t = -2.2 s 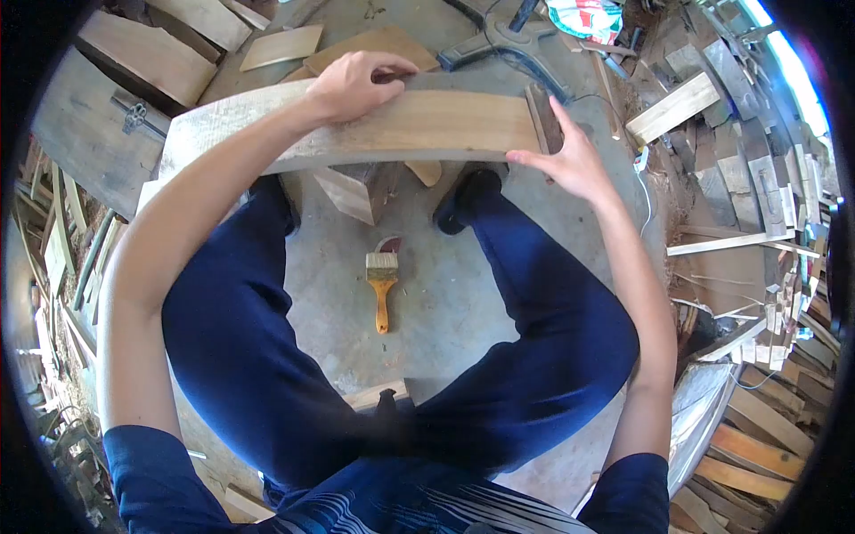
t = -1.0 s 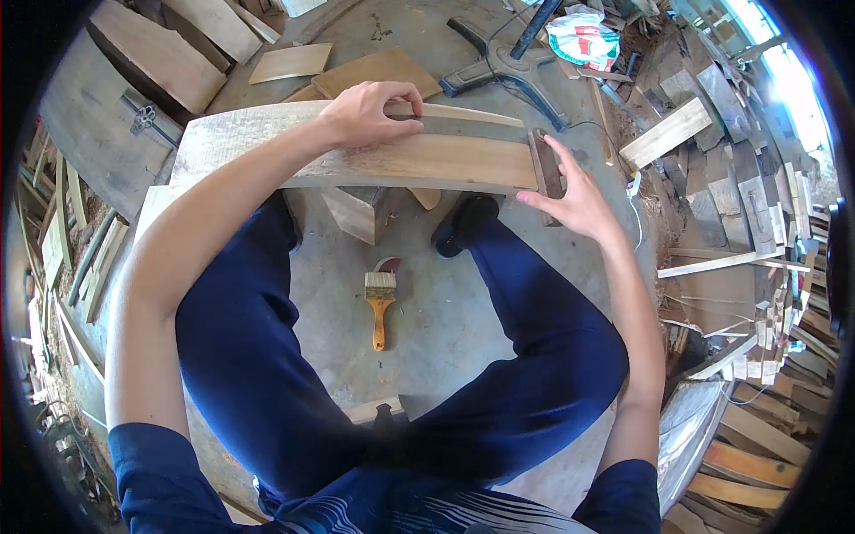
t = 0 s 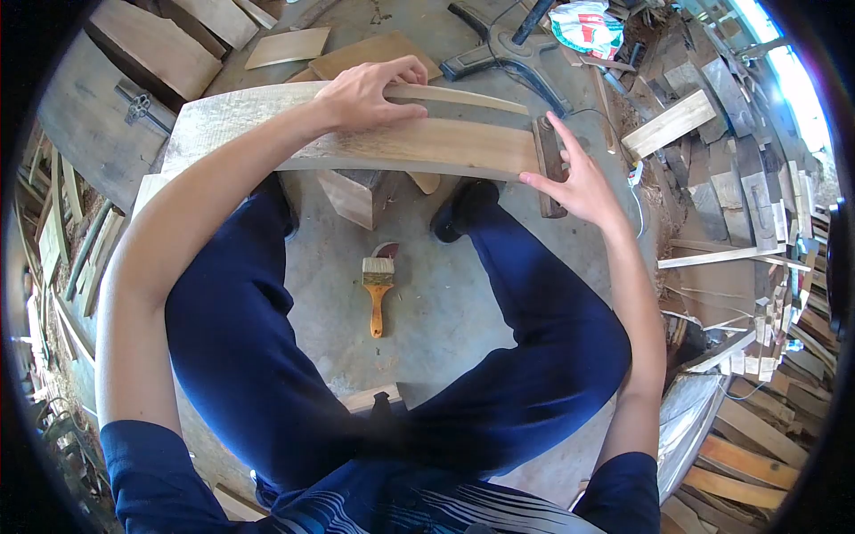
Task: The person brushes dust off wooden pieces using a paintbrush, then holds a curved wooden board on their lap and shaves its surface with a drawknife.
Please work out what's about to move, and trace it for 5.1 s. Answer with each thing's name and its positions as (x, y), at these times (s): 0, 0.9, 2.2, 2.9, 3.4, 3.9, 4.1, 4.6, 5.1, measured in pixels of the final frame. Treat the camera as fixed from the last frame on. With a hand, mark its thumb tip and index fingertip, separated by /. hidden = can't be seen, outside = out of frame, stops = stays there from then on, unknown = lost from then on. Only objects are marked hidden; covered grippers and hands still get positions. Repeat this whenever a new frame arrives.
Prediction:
try square with metal blade and dark wooden handle: (490, 116) (490, 116) (490, 122) (493, 128) (493, 129) (492, 129) (492, 128) (492, 129) (503, 130)
right hand: (525, 178)/(553, 113) (525, 178)/(549, 115) (529, 190)/(550, 118) (529, 193)/(546, 119) (529, 188)/(547, 117) (530, 188)/(547, 120) (530, 187)/(547, 120) (528, 189)/(546, 121) (523, 200)/(557, 121)

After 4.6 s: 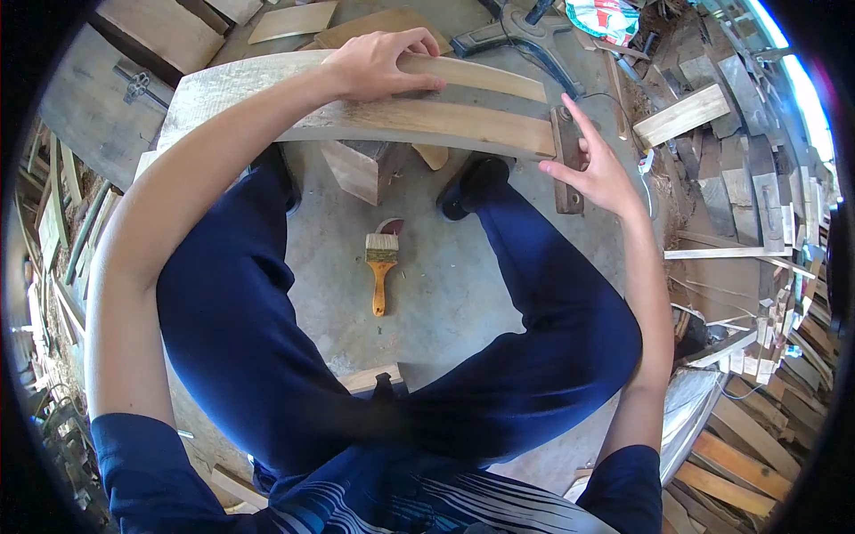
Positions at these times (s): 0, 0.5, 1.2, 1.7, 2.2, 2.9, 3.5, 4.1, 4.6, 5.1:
left hand: (440, 86)/(427, 54) (450, 88)/(433, 57) (381, 172)/(410, 96) (388, 161)/(410, 101) (381, 145)/(401, 112) stops
right hand: (543, 167)/(563, 98) (537, 179)/(575, 100) (542, 169)/(572, 101) (546, 167)/(584, 110) (549, 179)/(580, 122) stops

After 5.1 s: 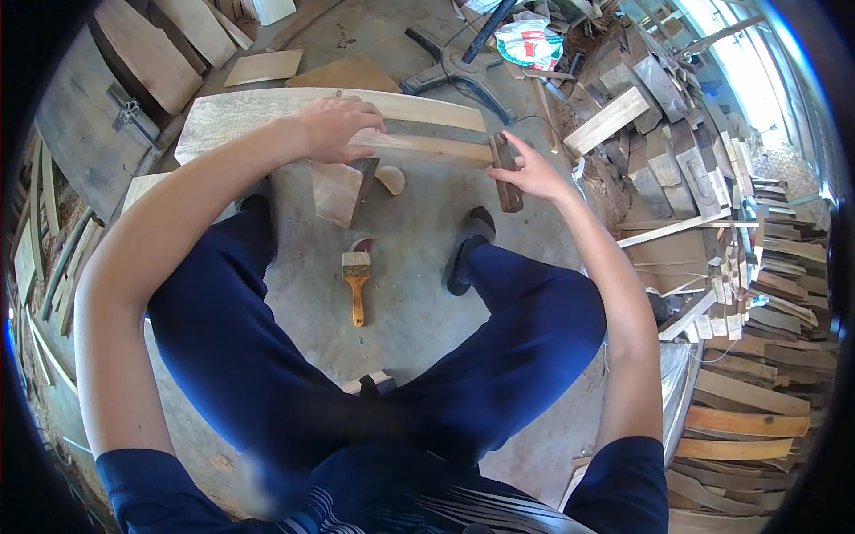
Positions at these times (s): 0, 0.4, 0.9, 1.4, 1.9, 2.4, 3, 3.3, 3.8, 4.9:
right hand: (491, 173)/(506, 130) (492, 173)/(514, 127) (496, 181)/(513, 131) (494, 183)/(506, 138) (492, 183)/(507, 134) (495, 184)/(513, 134) (496, 195)/(511, 141) stops

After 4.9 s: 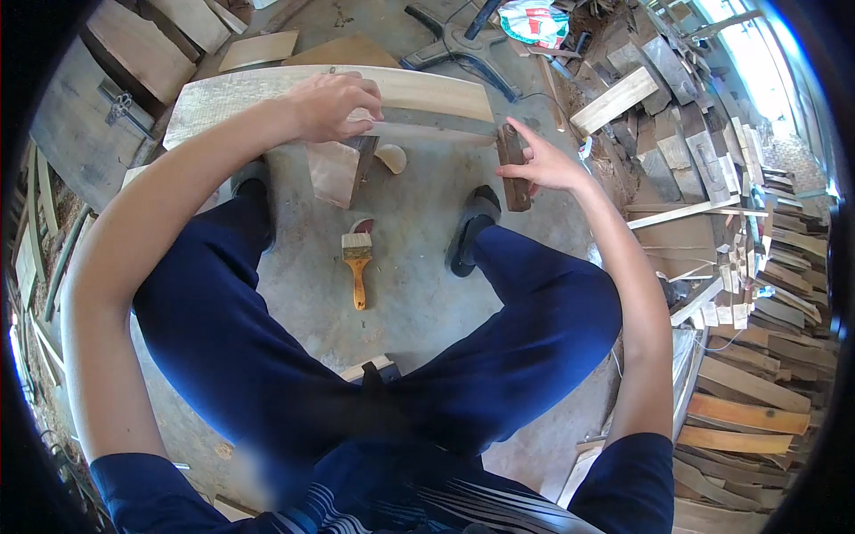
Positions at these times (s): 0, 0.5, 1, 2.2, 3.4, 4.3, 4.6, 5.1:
try square with metal blade and dark wooden handle: (454, 123) (455, 123) (462, 119) (363, 87) (352, 92) (521, 89) (512, 88) (530, 84)
left hand: (367, 125)/(370, 118) (367, 124)/(371, 117) (366, 130)/(373, 95) (357, 129)/(371, 76) (349, 88)/(350, 52) (185, 77)/(189, 104) stops
right hand: (500, 174)/(511, 121) (501, 173)/(512, 121) (515, 159)/(535, 115) (391, 63)/(378, 49) (374, 56)/(383, 50) (512, 109)/(497, 127) (509, 109)/(499, 129) (514, 98)/(494, 118)

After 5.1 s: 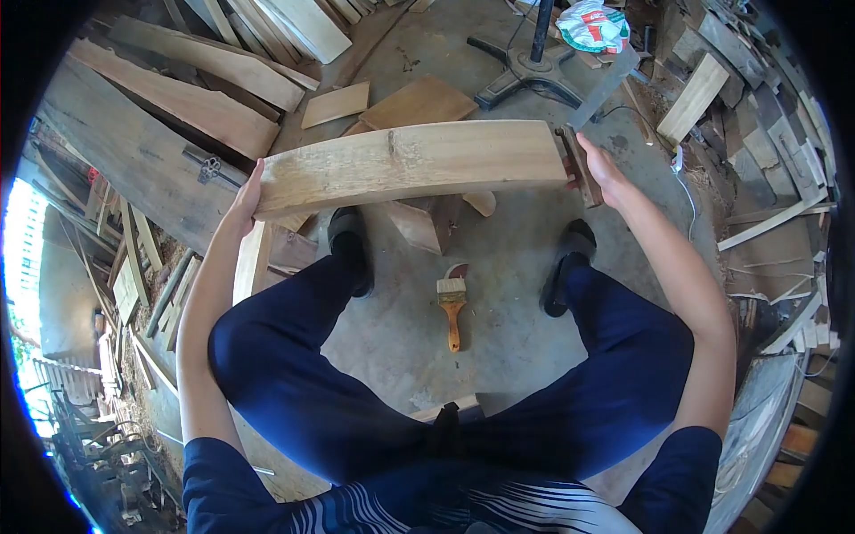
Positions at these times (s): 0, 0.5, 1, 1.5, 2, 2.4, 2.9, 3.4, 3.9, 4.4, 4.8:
try square with metal blade and dark wooden handle: (590, 109) (573, 101) (627, 90) (594, 117) (588, 102) (589, 98) (562, 116) (564, 129) stops
left hand: (261, 157)/(271, 178) (263, 154)/(270, 175) (249, 140)/(276, 147) (243, 152)/(262, 148) (229, 158)/(250, 151) (188, 133)/(213, 120) (507, 133)/(502, 105) (494, 125)/(495, 113) stops
right hand: (578, 130)/(563, 155) (570, 123)/(556, 135) (600, 104)/(576, 111) (606, 125)/(591, 133) (622, 125)/(612, 144) (631, 121)/(610, 131) (603, 127)/(589, 122) (602, 164)/(600, 143) stops

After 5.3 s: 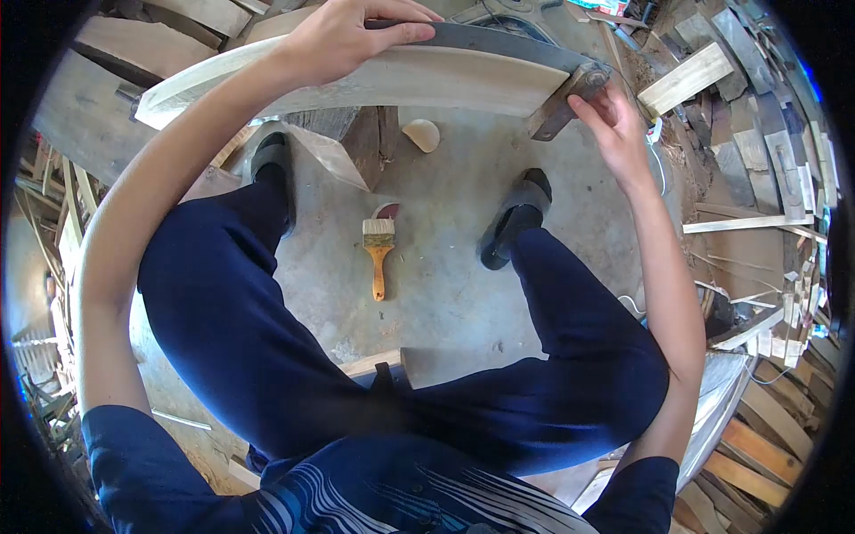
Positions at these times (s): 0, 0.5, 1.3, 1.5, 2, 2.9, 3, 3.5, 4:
left hand: (425, 35)/(431, 26) (420, 34)/(434, 25) (422, 28)/(428, 23) (430, 24)/(434, 28) (413, 16)/(410, 15) (411, 16)/(408, 17) (411, 16)/(408, 15) (416, 21)/(412, 21) (409, 21)/(411, 21)
right hand: (573, 100)/(577, 84) (554, 116)/(557, 87) (554, 138)/(539, 136) (602, 82)/(574, 72) (593, 73)/(590, 67) (586, 73)/(581, 64) (586, 76)/(581, 68) (585, 81)/(581, 75) (579, 94)/(587, 92)

